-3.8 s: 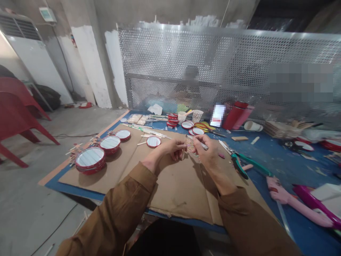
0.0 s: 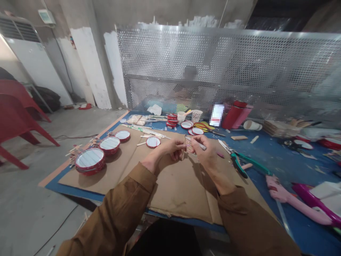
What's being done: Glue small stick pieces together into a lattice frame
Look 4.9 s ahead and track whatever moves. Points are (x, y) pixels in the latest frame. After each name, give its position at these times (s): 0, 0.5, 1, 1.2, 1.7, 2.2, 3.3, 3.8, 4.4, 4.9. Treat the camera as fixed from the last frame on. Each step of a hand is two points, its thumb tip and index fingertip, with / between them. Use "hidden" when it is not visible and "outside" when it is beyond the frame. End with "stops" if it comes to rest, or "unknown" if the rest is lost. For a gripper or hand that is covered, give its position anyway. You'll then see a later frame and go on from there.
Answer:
slim silver craft knife: (199, 144) (199, 143) (199, 143) (201, 143) (207, 141) (199, 144) (198, 145) stops
right hand: (192, 139)/(192, 142) (193, 138)/(193, 141) (194, 138)/(193, 141) (194, 137)/(193, 140) (200, 132)/(196, 135) (191, 139)/(189, 145) (189, 139)/(187, 144) stops

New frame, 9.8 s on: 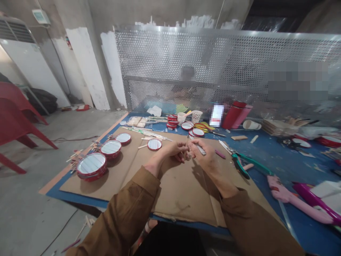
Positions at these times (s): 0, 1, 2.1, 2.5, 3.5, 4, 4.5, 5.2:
slim silver craft knife: (199, 148) (199, 148) (197, 148) (199, 148) (198, 148) (197, 148) (199, 148) (207, 146)
right hand: (191, 144)/(189, 146) (190, 144)/(188, 148) (190, 145)/(188, 147) (191, 143)/(189, 148) (190, 144)/(188, 147) (190, 145)/(188, 148) (191, 144)/(189, 147) (198, 138)/(195, 143)

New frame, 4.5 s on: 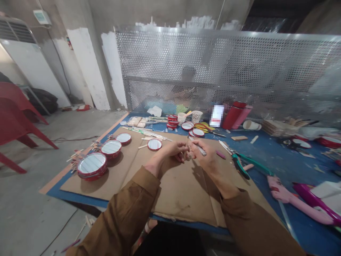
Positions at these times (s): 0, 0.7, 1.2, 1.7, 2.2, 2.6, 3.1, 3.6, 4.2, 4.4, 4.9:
slim silver craft knife: (199, 148) (207, 146) stops
right hand: (191, 144)/(189, 147) (198, 138)/(195, 143) stops

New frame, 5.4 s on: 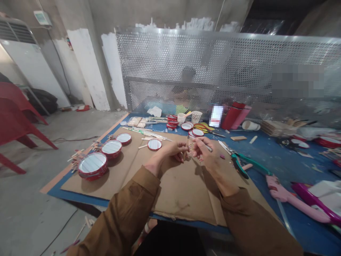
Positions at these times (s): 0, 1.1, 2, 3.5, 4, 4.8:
slim silver craft knife: (205, 146) (204, 146) (204, 146) (159, 139) (164, 135) (216, 133)
right hand: (195, 138)/(194, 144) (194, 139)/(193, 144) (194, 139)/(192, 143) (156, 147)/(156, 147) (163, 142)/(161, 141) (209, 128)/(203, 134)

